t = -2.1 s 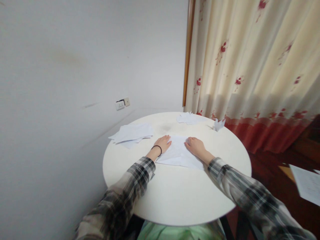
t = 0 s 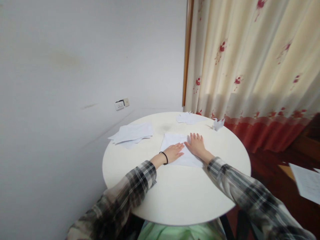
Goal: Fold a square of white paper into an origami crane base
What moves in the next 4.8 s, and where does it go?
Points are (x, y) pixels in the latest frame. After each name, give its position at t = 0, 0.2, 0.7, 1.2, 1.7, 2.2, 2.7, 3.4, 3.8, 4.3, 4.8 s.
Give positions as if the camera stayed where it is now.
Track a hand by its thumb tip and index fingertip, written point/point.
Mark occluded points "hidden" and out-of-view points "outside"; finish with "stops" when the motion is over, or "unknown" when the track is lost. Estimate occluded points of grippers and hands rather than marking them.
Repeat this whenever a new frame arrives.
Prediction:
left hand: (184, 153)/(185, 147) (182, 152)/(182, 148) (175, 147)/(172, 141) (179, 151)/(171, 141) (177, 147)/(175, 145) (180, 150)/(183, 146) (173, 146)/(169, 140) (171, 145)/(167, 139) (171, 144)/(167, 138) (171, 144)/(173, 139) (173, 144)/(167, 136)
right hand: (186, 142)/(191, 134) (182, 144)/(177, 139) (178, 149)/(181, 141) (187, 144)/(191, 139) (189, 140)/(192, 144) (178, 148)/(175, 140) (183, 148)/(188, 140) (184, 149)/(189, 141) unknown

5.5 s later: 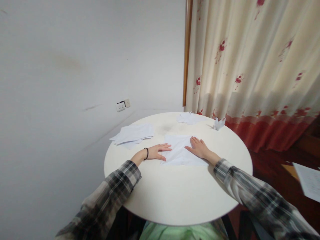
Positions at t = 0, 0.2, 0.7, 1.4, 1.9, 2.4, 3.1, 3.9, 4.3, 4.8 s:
left hand: (166, 161)/(172, 150) (164, 165)/(171, 150) (168, 154)/(171, 150) (179, 156)/(179, 146) (181, 150)/(179, 147) (175, 146)/(172, 138) unknown

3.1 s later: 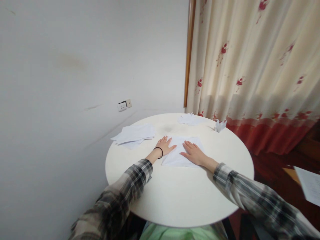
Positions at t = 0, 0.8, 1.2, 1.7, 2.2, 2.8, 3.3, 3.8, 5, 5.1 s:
creased white paper square: (182, 151) (182, 148) (182, 147) (182, 149) (182, 150) (183, 150) (184, 150) (183, 151) (138, 133) (139, 135)
right hand: (181, 153)/(183, 144) (185, 157)/(185, 147) (186, 148)/(183, 143) (179, 146)/(177, 141) (181, 143)/(180, 139) (188, 140)/(191, 135) (194, 139)/(198, 134) (191, 141)/(193, 138) (194, 140)/(196, 138) (194, 139)/(196, 138)

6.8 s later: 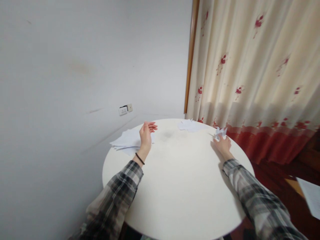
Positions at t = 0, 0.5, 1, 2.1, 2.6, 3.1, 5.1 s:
white origami crane: (221, 133) (219, 133) (218, 133) (167, 133) (162, 133) (158, 132) (170, 137)
left hand: (146, 122)/(155, 124) (174, 152)/(175, 148) (173, 152)/(175, 148) (171, 132)/(171, 133) unknown
right hand: (215, 139)/(219, 135) (214, 139)/(216, 137) (214, 138)/(215, 137) (173, 149)/(169, 145) (160, 159)/(159, 159) (150, 171)/(153, 165) (174, 156)/(173, 153)

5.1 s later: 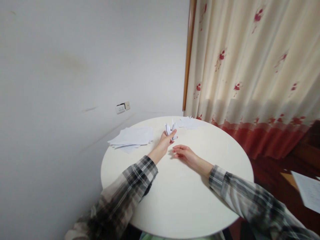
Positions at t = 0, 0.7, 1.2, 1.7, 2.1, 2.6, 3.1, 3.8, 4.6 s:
white origami crane: (171, 132) (176, 140) (176, 141) (175, 140) (177, 140) (176, 142) (175, 144) (176, 142) (178, 142)
left hand: (176, 130)/(174, 131) (175, 140)/(173, 139) (175, 143)/(175, 142) (173, 139)/(171, 139) (175, 141)/(172, 142) (175, 140)/(173, 141) (172, 140)/(171, 145) (175, 142)/(177, 147) (177, 144)/(175, 145)
right hand: (175, 151)/(174, 148) (181, 142)/(182, 141) (182, 142)/(182, 140) (182, 142)/(183, 142) (182, 143)/(182, 142) (181, 146)/(178, 145) (181, 147)/(177, 147) (181, 146)/(179, 146) (182, 142)/(183, 142)

